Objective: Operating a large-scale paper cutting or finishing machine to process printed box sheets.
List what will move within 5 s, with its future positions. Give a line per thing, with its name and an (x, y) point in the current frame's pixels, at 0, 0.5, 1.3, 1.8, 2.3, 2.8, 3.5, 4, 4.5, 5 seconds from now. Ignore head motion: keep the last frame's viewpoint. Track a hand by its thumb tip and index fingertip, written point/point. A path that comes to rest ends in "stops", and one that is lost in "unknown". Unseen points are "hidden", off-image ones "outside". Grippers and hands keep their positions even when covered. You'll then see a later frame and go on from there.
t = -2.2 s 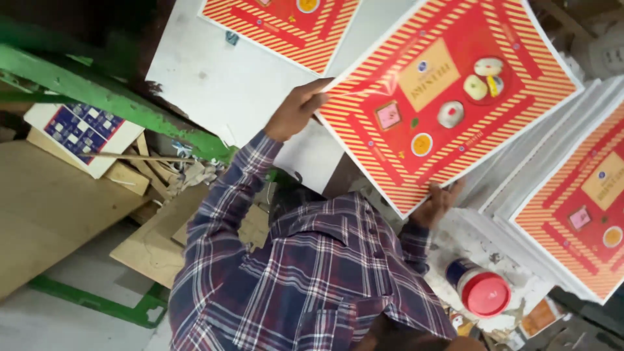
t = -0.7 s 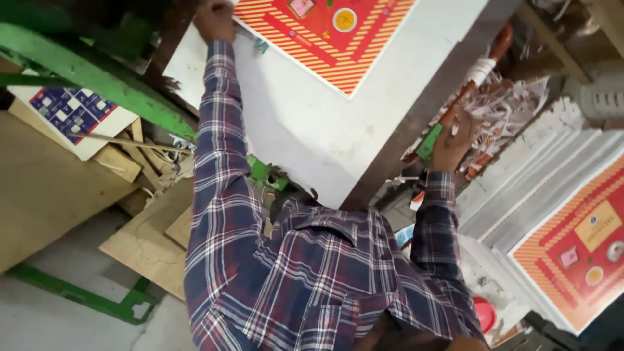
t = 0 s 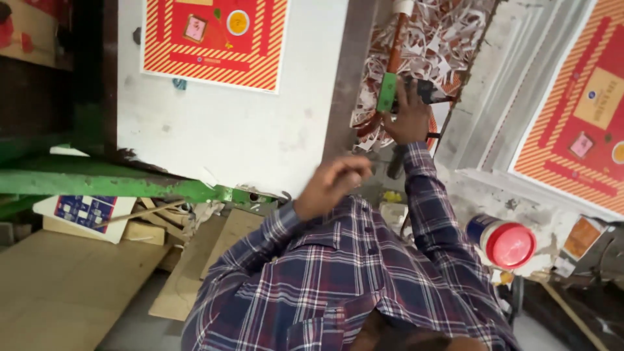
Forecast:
red printed box sheet: (580, 112) (580, 112) (584, 141) (588, 129) (541, 86) (344, 28) (216, 12) (194, 26) stops
red printed box sheet: hidden hidden hidden hidden (526, 112) (526, 112) (526, 112) (526, 112) (526, 112) (575, 222)
left hand: (355, 175)/(363, 162) (359, 170)/(365, 164) (448, 174)/(450, 173) (540, 155)/(540, 149) (451, 76)/(461, 67) (199, 77)/(196, 57) (112, 46)/(102, 43) (140, 102)/(128, 91) (321, 198)/(329, 185) (371, 209)/(377, 205)
right hand: (381, 113)/(402, 77) (495, 121)/(514, 112) (518, 149)/(528, 154) (569, 149)/(566, 149) (482, 216)/(466, 189) (362, 103)/(383, 71) (254, 14)/outside (350, 110)/(365, 89) (405, 134)/(415, 121) (498, 184)/(508, 189)

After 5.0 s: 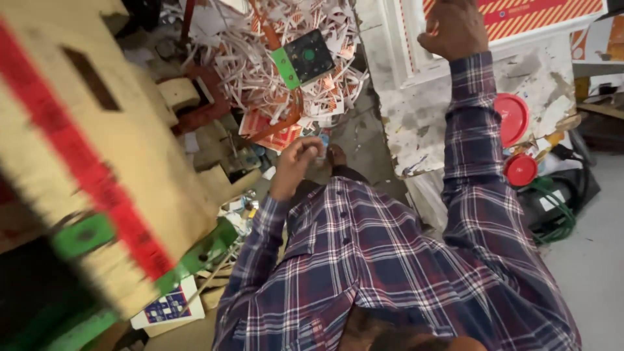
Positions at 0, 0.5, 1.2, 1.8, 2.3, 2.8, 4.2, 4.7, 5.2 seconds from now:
red printed box sheet: (517, 15) (522, 2) (419, 5) (151, 101) (57, 151) (72, 132) hidden hidden hidden
red printed box sheet: hidden hidden outside outside outside outside outside (411, 56) (385, 48)
left hand: (314, 149)/(319, 141) (415, 59)/(420, 51) (315, 23)/(314, 8) (94, 207)/(84, 186) (25, 213)/(19, 201) (28, 197)/(27, 206) (321, 164)/(327, 154) (353, 143)/(358, 137) (388, 106)/(396, 97)
right hand: (424, 36)/(437, 34) (434, 17)/(442, 12) (466, 102)/(438, 97) (260, 130)/(253, 85) (115, 123)/(80, 86) (99, 107)/(81, 95) (416, 63)/(429, 58) (419, 78)/(424, 56) unknown

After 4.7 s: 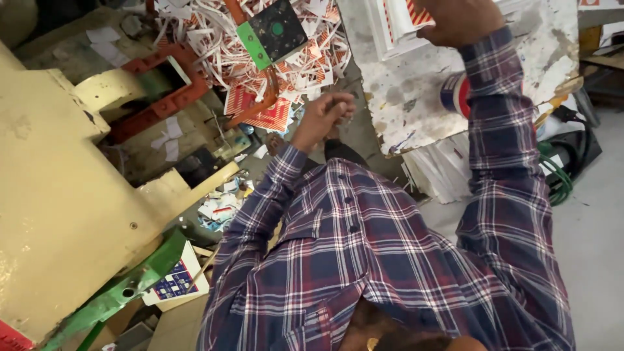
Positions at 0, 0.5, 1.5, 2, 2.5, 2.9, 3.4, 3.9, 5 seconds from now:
red printed box sheet: (419, 10) (390, 0) outside (109, 41) (67, 56) (44, 69) (37, 72) (24, 78) (12, 80)
left hand: (343, 104)/(350, 97) (381, 64)/(391, 54) (139, 83)/(132, 56) (10, 161)/outside (11, 137)/(4, 142) outside outside outside outside

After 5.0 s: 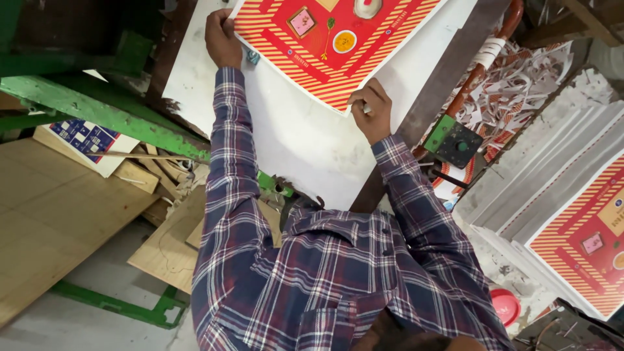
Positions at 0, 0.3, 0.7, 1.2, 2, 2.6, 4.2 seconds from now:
red printed box sheet: (336, 37) (333, 33) (332, 30) (332, 31) (319, 32) (315, 69) (315, 69)
red printed box sheet: (587, 239) (587, 239) (587, 239) (587, 239) (587, 239) (587, 239) (580, 278)
left hand: (228, 18)/(228, 13) (229, 18)/(228, 13) (229, 17)/(228, 14) (229, 16)/(228, 14) (223, 21)/(222, 18) (225, 63)/(204, 47) (517, 264)/(520, 261)
right hand: (357, 100)/(352, 100) (358, 98)/(354, 98) (367, 89)/(362, 90) (359, 94)/(355, 94) (367, 76)/(363, 73) (443, 138)/(454, 128) (559, 247)/(562, 243)

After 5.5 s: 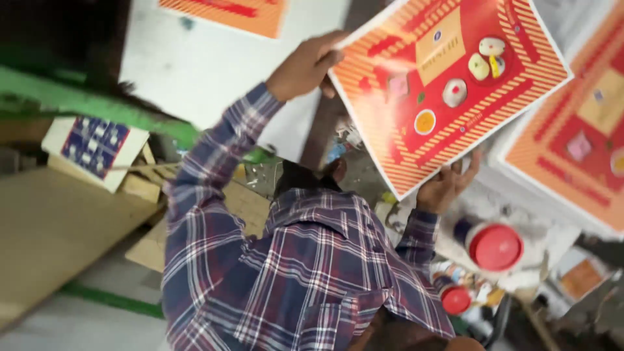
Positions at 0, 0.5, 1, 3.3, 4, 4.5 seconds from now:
red printed box sheet: (450, 88) outside hidden hidden hidden (196, 23)
red printed box sheet: (580, 137) (580, 137) (580, 137) (522, 205) (577, 214) (474, 126)
left hand: (342, 54)/(352, 32) (194, 42)/(195, 21) unknown
right hand: (445, 164)/(475, 147) (353, 55)/(381, 31) outside (490, 176)/(498, 180) (502, 256)/(493, 245) (439, 194)/(456, 175)

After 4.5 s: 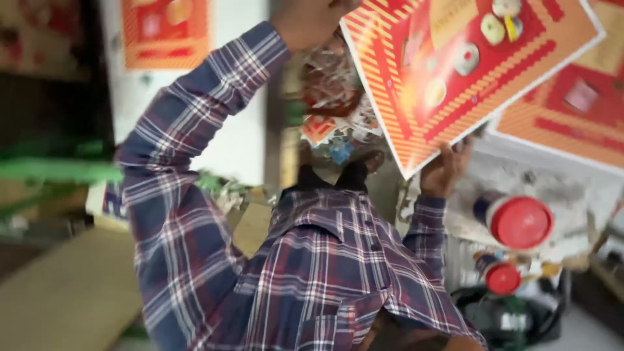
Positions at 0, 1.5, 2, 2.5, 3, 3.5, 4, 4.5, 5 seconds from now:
red printed box sheet: (463, 59) outside (184, 10) outside stops
red printed box sheet: (575, 107) (575, 107) (575, 107) (575, 107) (575, 107) (565, 64) (586, 63) (589, 73) (421, 62)
left hand: (352, 21)/(363, 2) (136, 31)/(135, 39) (127, 44)/(125, 47) (160, 95)/(167, 82) (249, 192)/(260, 185) (297, 147)/(305, 145) (442, 130)/(450, 128) (478, 99)/(483, 90) (318, 43)/(335, 21)
right hand: (449, 146)/(465, 123) outside (342, 16)/outside (347, 88)/(369, 55) (450, 98)/(459, 88) (467, 123)/(488, 121) (476, 106)/(490, 108) (484, 187)/(475, 174) (432, 155)/(448, 129)

